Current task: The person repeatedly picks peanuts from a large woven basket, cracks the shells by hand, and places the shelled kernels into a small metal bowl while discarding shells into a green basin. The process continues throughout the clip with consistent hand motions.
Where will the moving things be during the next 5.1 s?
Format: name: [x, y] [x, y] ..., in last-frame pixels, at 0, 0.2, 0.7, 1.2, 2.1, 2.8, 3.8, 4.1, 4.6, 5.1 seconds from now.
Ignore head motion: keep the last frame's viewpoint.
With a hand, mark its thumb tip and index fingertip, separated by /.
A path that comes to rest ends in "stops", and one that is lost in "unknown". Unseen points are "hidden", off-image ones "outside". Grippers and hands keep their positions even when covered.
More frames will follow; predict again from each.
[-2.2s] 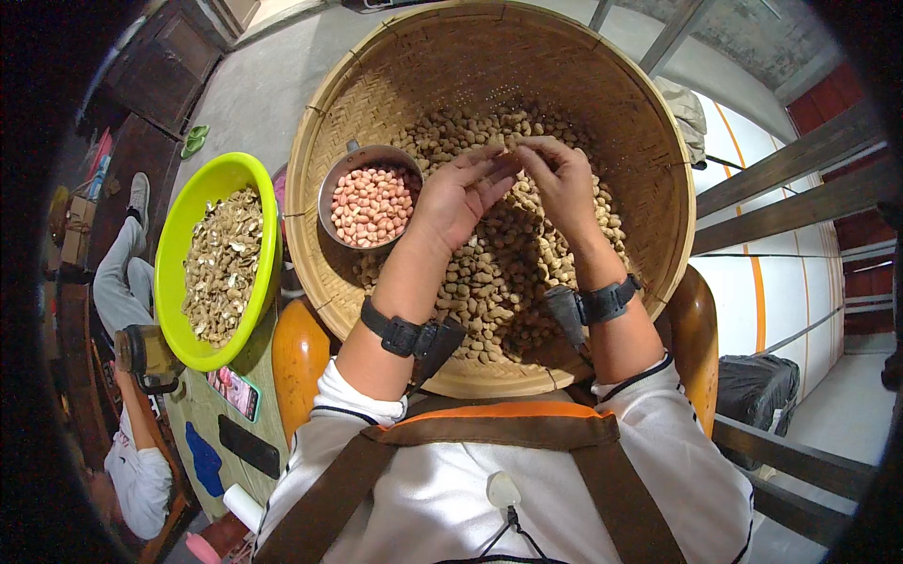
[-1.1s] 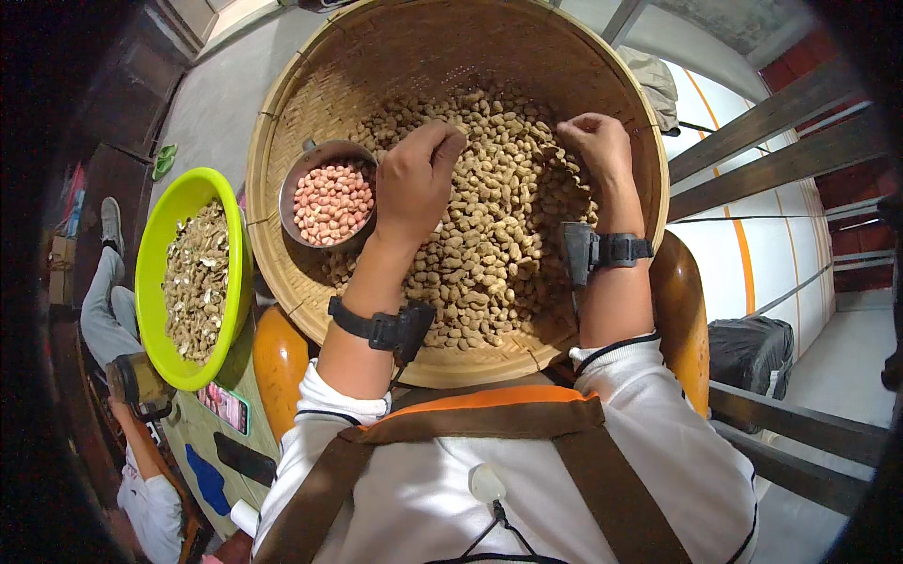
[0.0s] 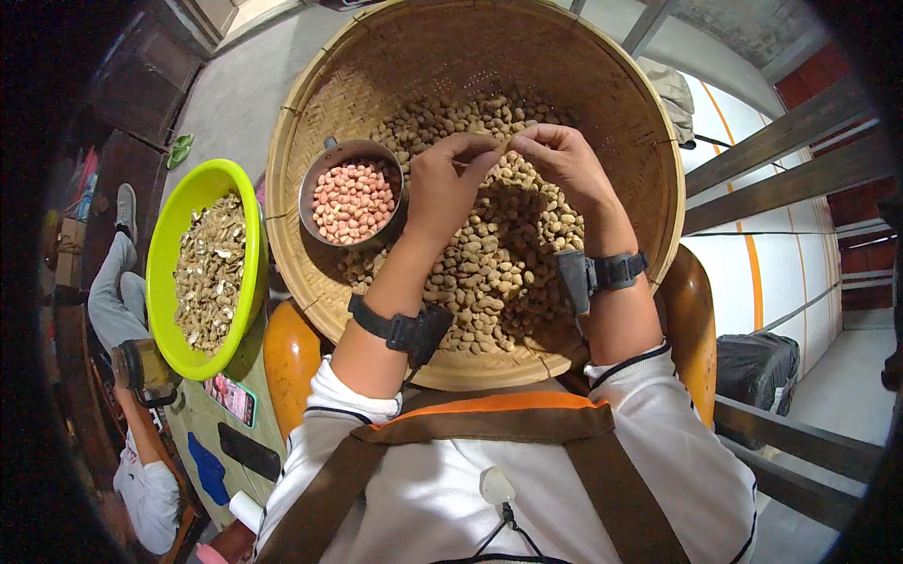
peanut pod: [505, 142] [497, 142] [501, 142] [494, 146] [482, 144] hidden hidden hidden hidden hidden
left hand: [494, 156]/[490, 144] [488, 150]/[485, 142] [494, 153]/[495, 140] [475, 151]/[481, 134] [475, 153]/[476, 141] [461, 130]/[462, 125] [353, 118]/[369, 126] [389, 112]/[387, 115] [466, 137]/[468, 126] [484, 181]/[483, 167]
right hand: [514, 142]/[509, 147] [504, 154]/[503, 149] [502, 157]/[501, 159] [478, 162]/[474, 138] [490, 134]/[472, 170] [505, 124]/[488, 152] [538, 108]/[520, 102] [555, 114]/[537, 113] [551, 108]/[537, 131] [617, 110]/[607, 104]

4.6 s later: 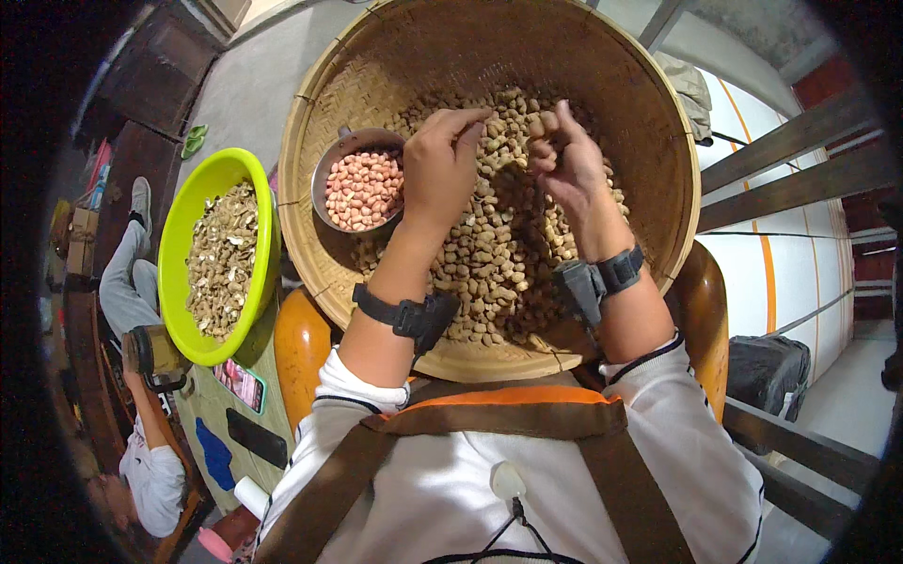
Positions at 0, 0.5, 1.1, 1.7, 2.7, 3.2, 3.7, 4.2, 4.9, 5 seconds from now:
peanut pod: hidden hidden [496, 124] [500, 128] [505, 134] [509, 141] [511, 133] [502, 135] stops
left hand: [480, 127]/[483, 116] [500, 172]/[498, 158] [492, 135]/[485, 115] [487, 126]/[492, 121] [495, 139]/[506, 133] [495, 142]/[499, 134] [494, 138]/[495, 128] [497, 144]/[496, 133] [495, 134]/[498, 126] [498, 136]/[498, 129]
right hand: [567, 100]/[552, 122] [633, 103]/[624, 98] [512, 136]/[508, 124] [500, 139]/[503, 127] [511, 141]/[514, 127] [497, 156]/[496, 130] [510, 123]/[488, 123] [508, 124]/[477, 131] [508, 126]/[487, 111] [508, 124]/[488, 111]

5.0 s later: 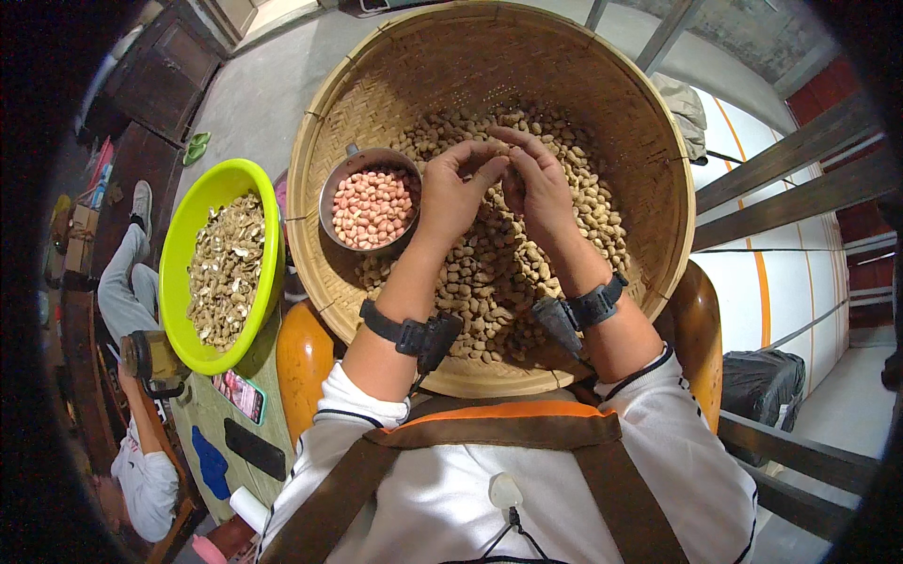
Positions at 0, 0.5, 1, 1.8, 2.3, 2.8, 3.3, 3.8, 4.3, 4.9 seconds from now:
peanut pod: [506, 152] [495, 147] [488, 148] hidden hidden hidden hidden hidden hidden hidden
left hand: [501, 159]/[501, 153] [488, 150]/[486, 144] [477, 146]/[485, 140] [376, 157]/[367, 145] [457, 162]/[455, 154] [474, 174]/[471, 153] [505, 135]/[508, 128] [494, 149]/[503, 177] [498, 151]/[499, 150] [495, 157]/[490, 144]
right hand: [511, 149]/[493, 135] [512, 147]/[495, 137] [487, 166]/[481, 158] [491, 155]/[482, 152] [474, 164]/[465, 155] [485, 150]/[462, 167] [618, 113]/[607, 107] [550, 134]/[557, 130] [530, 124]/[524, 120] [508, 157]/[500, 149]

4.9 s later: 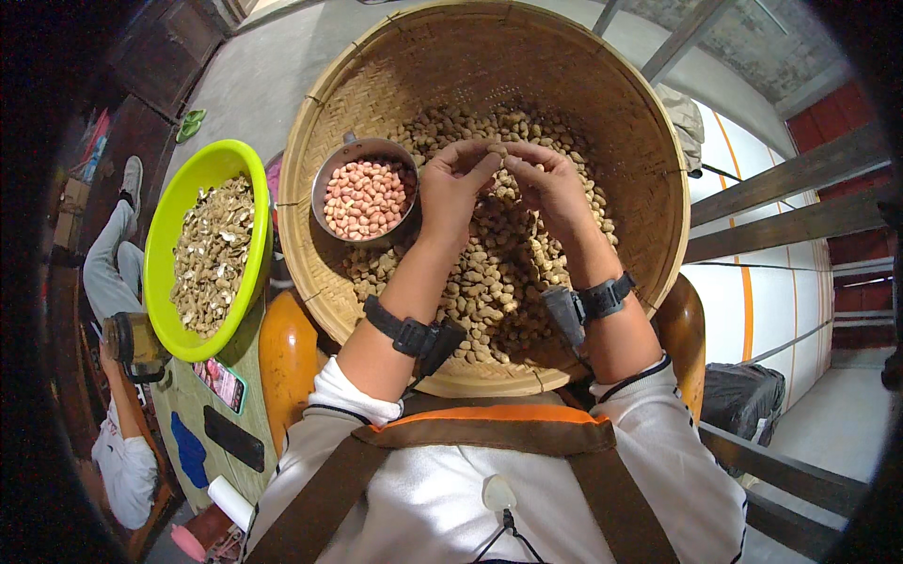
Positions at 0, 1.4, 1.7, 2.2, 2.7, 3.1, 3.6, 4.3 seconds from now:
peanut pod: [497, 149] [500, 164] [509, 158] [511, 151] [509, 160] [505, 169] [497, 174] [524, 146]
left hand: [494, 157]/[490, 143] [497, 169]/[496, 153] [505, 165]/[494, 139] [511, 167]/[506, 139] [503, 164]/[511, 148] [495, 168]/[506, 159] [493, 174]/[505, 166] [498, 174]/[505, 154]
right hand: [507, 158]/[500, 149] [499, 164]/[492, 153] [519, 151]/[503, 146] [513, 163]/[508, 155] [510, 170]/[510, 156] [508, 175]/[503, 156] [503, 188]/[499, 172] [536, 146]/[526, 146]

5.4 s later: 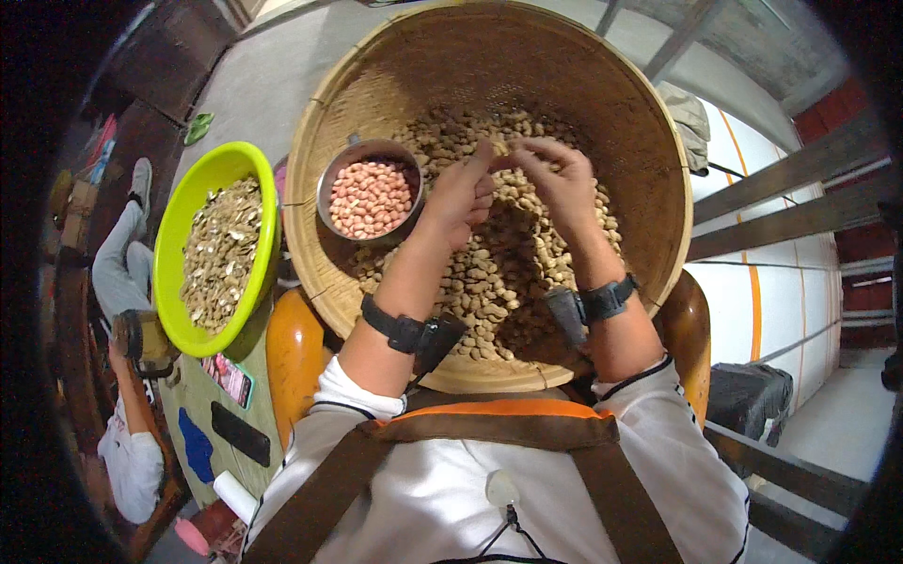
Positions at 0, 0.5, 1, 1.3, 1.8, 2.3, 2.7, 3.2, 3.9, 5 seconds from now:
peanut pod: hidden hidden hidden hidden hidden [513, 143] [513, 143] [516, 151] [512, 153] [497, 153]
handful of empty peanut shells: hidden [588, 150] [602, 157] [602, 157] [595, 163] hidden hidden hidden hidden [516, 191]
left hand: [483, 141]/[502, 163] [420, 127]/[411, 128] [486, 141]/[487, 138] [482, 151]/[486, 151] [500, 156]/[501, 149] [508, 154]/[510, 131] [501, 150]/[503, 134] [519, 159]/[521, 139] [506, 153]/[516, 149] [478, 140]/[490, 142]
right hand: [521, 154]/[515, 145] [604, 131]/[583, 123] [618, 124]/[604, 125] [609, 127]/[600, 115] [600, 123]/[590, 112] [516, 149]/[514, 144] [516, 151]/[512, 146] [517, 160]/[517, 151] [513, 159]/[510, 158] [523, 149]/[506, 149]

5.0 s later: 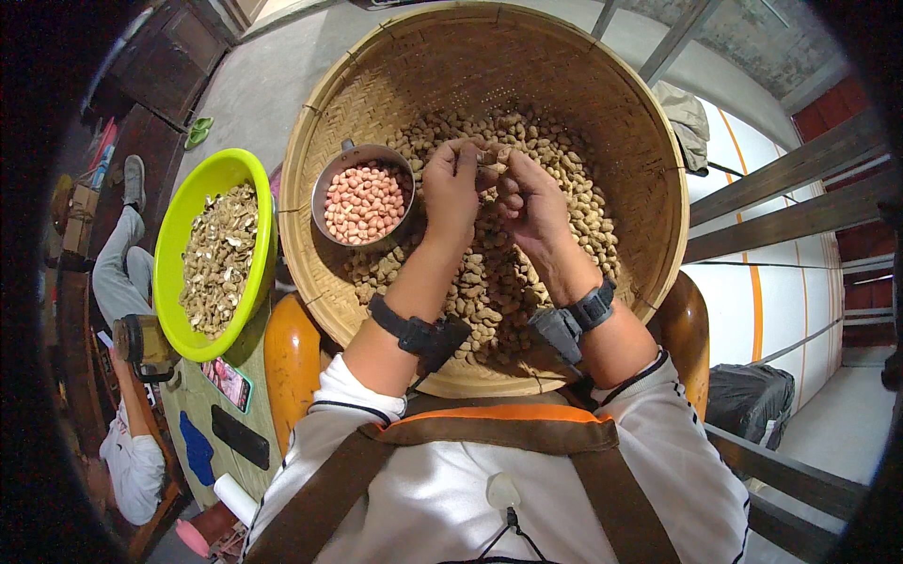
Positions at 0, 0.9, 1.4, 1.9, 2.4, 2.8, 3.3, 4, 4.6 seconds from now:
handful of empty peanut shells: [509, 195] hidden hidden hidden hidden hidden [580, 148] [429, 102] hidden
left hand: [470, 144]/[483, 145] [348, 161]/[343, 161] [225, 202]/[218, 194] [428, 147]/[472, 151] [420, 156]/[466, 158] [415, 157]/[447, 154] [365, 161]/[386, 146] [444, 361]/[450, 350] [480, 344]/[492, 333]
right hand: [516, 153]/[499, 153] [523, 147]/[506, 148] [511, 152]/[495, 148] [478, 178]/[474, 156] [482, 182]/[469, 161] [490, 171]/[487, 148] [589, 131]/[574, 123] [424, 79]/[403, 75] [196, 187]/[196, 184]

